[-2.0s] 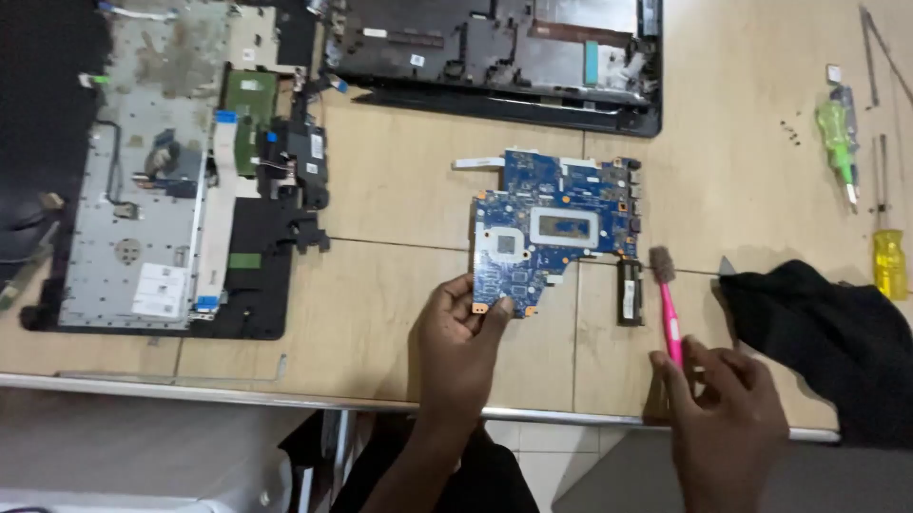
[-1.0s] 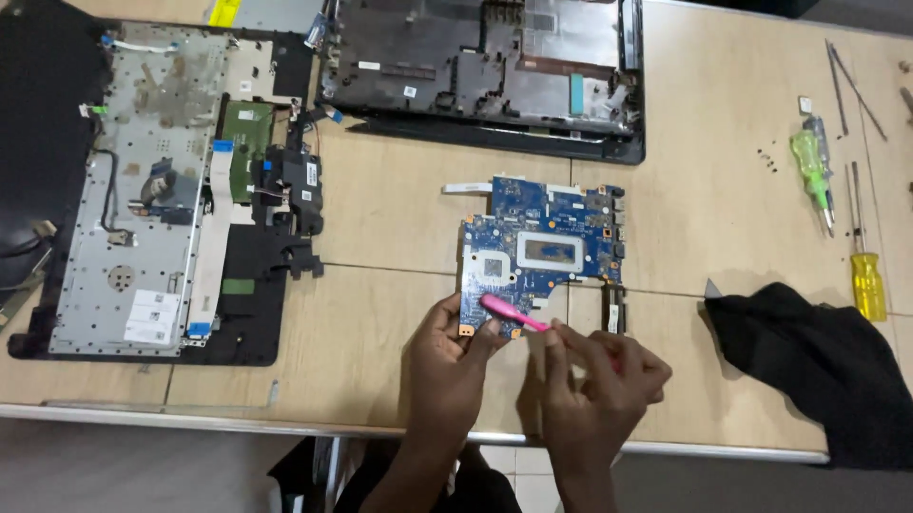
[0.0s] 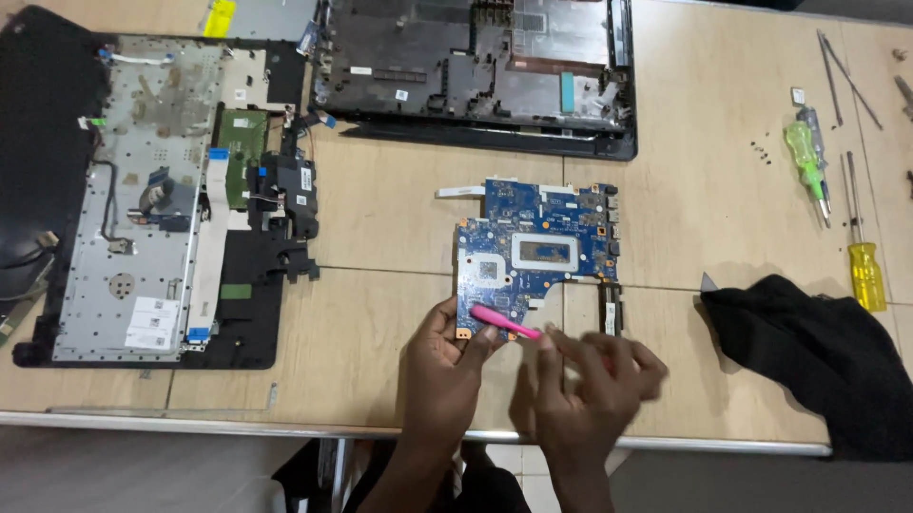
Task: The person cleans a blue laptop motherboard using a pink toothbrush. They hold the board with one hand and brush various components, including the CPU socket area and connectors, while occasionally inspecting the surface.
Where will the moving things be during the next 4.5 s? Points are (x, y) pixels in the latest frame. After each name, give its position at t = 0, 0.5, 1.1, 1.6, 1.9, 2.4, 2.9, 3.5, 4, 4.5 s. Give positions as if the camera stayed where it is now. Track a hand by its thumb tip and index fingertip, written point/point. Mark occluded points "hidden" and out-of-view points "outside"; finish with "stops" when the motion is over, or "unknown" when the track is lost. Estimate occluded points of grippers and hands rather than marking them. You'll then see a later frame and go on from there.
pink toothbrush: (542, 338) (553, 341) (549, 340) (560, 348) (568, 353) (565, 348) (560, 344) (536, 346) (487, 349) (479, 350)
left hand: (493, 328)/(463, 295) (494, 331)/(479, 296) (492, 330)/(458, 295) (494, 333)/(477, 297) (494, 331)/(477, 296) (488, 332)/(467, 296) (486, 323)/(473, 296) (463, 314)/(473, 288) (460, 314)/(457, 280) (463, 316)/(456, 277)
right hand: (550, 342)/(556, 335) (564, 340)/(570, 346) (544, 334)/(568, 342) (568, 338)/(577, 353) (581, 342)/(587, 360) (577, 339)/(587, 352) (563, 340)/(566, 344) (521, 352)/(538, 332) (497, 382)/(486, 332) (484, 379)/(470, 337)

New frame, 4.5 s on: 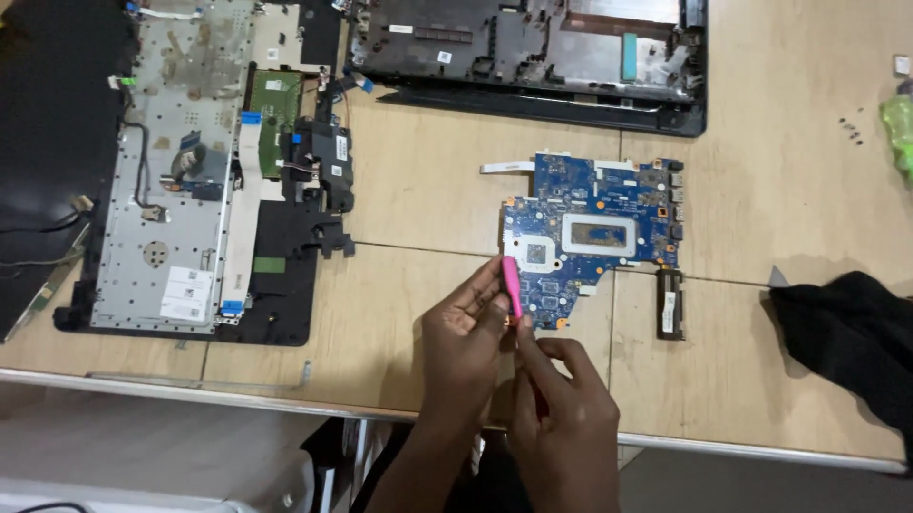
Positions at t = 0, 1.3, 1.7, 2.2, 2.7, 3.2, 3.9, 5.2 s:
pink toothbrush: (525, 335) (532, 354) (611, 331) (589, 308) (598, 303) (592, 312) (657, 317) (713, 295)
left hand: (509, 298)/(500, 256) (509, 300)/(499, 258) (508, 294)/(497, 254) (511, 292)/(502, 254) (508, 292)/(500, 252) (503, 294)/(497, 258) (555, 331)/(496, 266) (763, 286)/(775, 273)
right hand: (529, 366)/(516, 321) (543, 391)/(524, 350) (617, 359)/(617, 314) (569, 286)/(587, 295) (590, 288)/(598, 315) (578, 292)/(589, 317) (658, 337)/(668, 319) (779, 294)/(790, 285)

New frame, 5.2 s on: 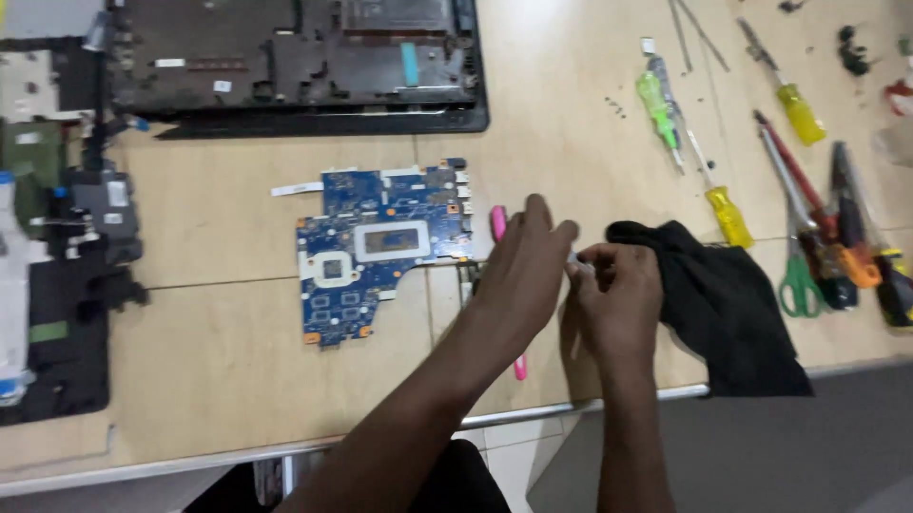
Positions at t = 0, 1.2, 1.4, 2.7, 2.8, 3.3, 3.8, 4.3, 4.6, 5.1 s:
small grey metal blade: (578, 264) (484, 304) (362, 314) (310, 309) (317, 306) (305, 304) (308, 305) (306, 308) (300, 308) (297, 311)
left hand: (556, 262)/(562, 249) (468, 301)/(463, 301) (320, 342)/(285, 302) (290, 302)/(302, 280) stops
right hand: (576, 266)/(584, 257) (490, 311)/(497, 304) (366, 331)/(371, 324) (328, 316)/(330, 305) (334, 317)/(342, 306) (321, 306)/(325, 309) (325, 309)/(328, 312) (324, 311)/(326, 315) (312, 314)/(315, 323) (305, 315)/(313, 326)

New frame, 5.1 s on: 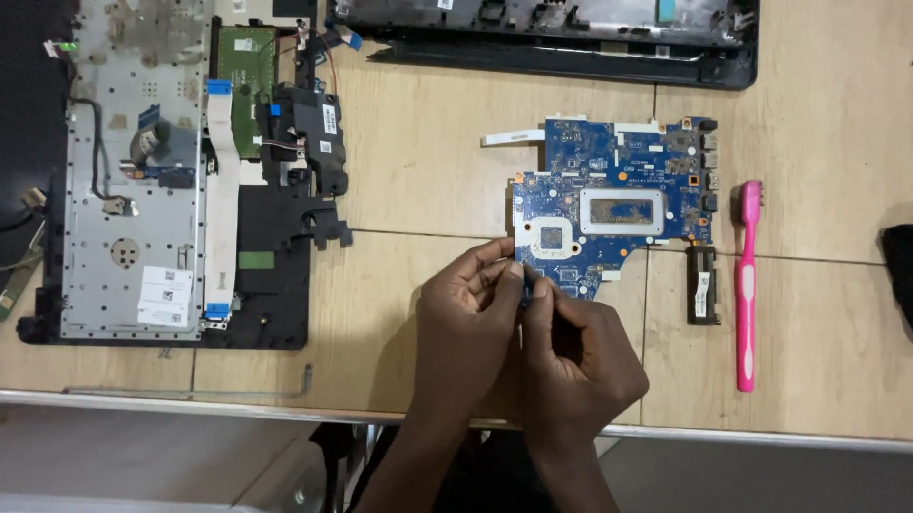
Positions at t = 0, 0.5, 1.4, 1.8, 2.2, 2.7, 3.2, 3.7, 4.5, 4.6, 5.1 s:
small grey metal blade: (532, 278) (532, 279) (543, 257) (541, 256) (542, 255) (544, 256) (547, 264) (552, 261) (556, 291) (559, 301) (564, 299)
left hand: (520, 269)/(518, 242) (520, 269)/(515, 242) (521, 269)/(522, 245) (525, 268)/(521, 239) (525, 267)/(521, 240) (524, 268)/(517, 239) (522, 272)/(516, 238) (521, 273)/(516, 237) (526, 316)/(514, 258) (529, 316)/(510, 255) (538, 310)/(517, 253)
right hand: (544, 285)/(545, 298) (549, 285)/(547, 296) (562, 260)/(552, 252) (565, 259)/(551, 253) (566, 258)/(553, 251) (566, 260)/(553, 250) (566, 265)/(551, 255) (571, 267)/(561, 255) (580, 295)/(569, 286) stops

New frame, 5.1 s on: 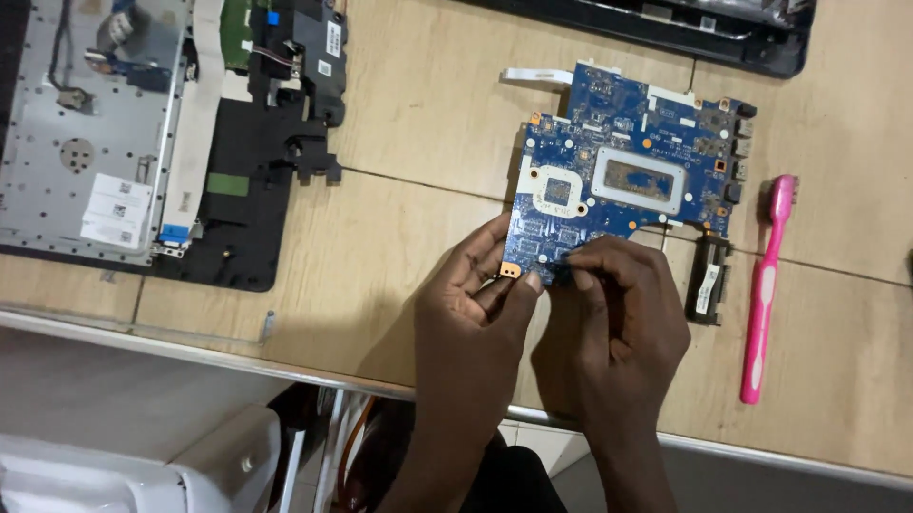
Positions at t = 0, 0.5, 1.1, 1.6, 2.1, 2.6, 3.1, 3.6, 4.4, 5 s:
small grey metal blade: (564, 268) (557, 264) (554, 268) (553, 267) (554, 264) (556, 264) (560, 291) (554, 284) (552, 286) (555, 294)
right hand: (587, 268)/(577, 257) (579, 264)/(567, 258) (575, 263)/(567, 258) (575, 265)/(565, 261) (576, 261)/(570, 259) (578, 263)/(571, 258) (575, 301)/(581, 292) (565, 292)/(568, 294) (562, 293)/(565, 289) (575, 308)/(577, 300)

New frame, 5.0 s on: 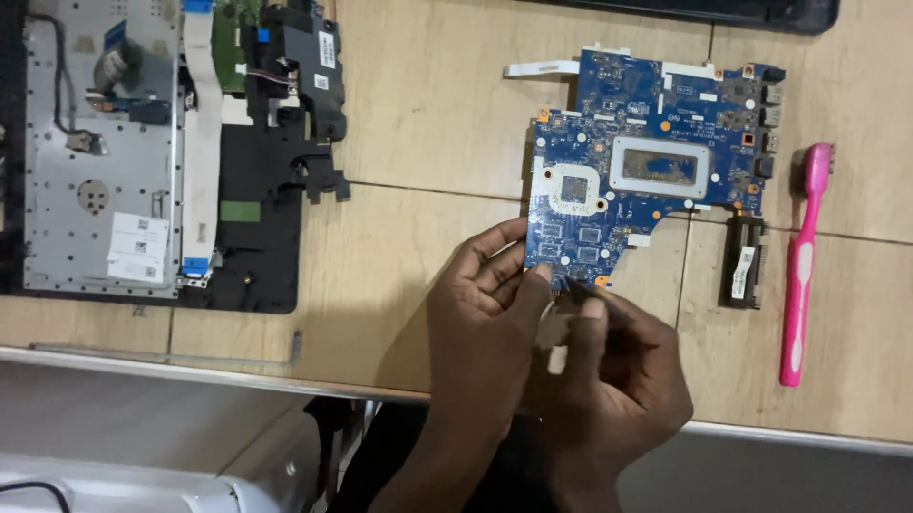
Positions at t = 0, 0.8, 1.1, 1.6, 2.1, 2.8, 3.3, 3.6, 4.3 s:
small grey metal blade: (579, 292) (599, 303) (625, 287) (574, 286) (566, 282) (564, 282) (591, 282) stops
right hand: (601, 307)/(602, 297) (566, 329)/(618, 278) (618, 299)/(639, 281) (573, 291)/(576, 319) (564, 284)/(563, 316) (568, 282)/(562, 319) (611, 278)/(599, 267) (608, 282)/(588, 267) (602, 277)/(587, 265)

